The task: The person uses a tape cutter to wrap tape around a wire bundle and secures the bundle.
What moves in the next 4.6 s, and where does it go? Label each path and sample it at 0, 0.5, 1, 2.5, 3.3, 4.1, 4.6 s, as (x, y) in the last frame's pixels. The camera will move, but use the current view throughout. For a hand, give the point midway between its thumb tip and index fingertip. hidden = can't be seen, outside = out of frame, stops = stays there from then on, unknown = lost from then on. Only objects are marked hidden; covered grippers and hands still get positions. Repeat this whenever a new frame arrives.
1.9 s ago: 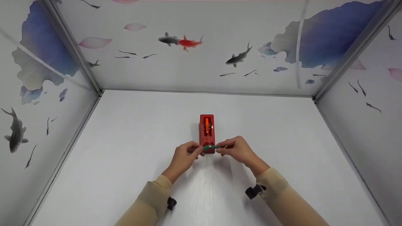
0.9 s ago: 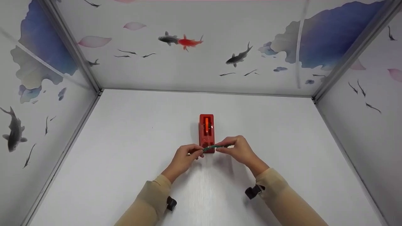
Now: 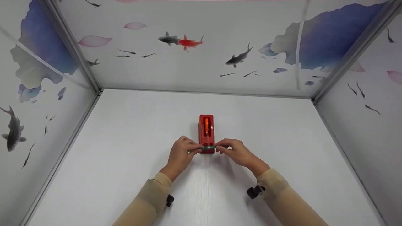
right hand: (217, 148) (217, 149) (216, 151) (215, 156) (214, 156) (218, 149) (218, 147)

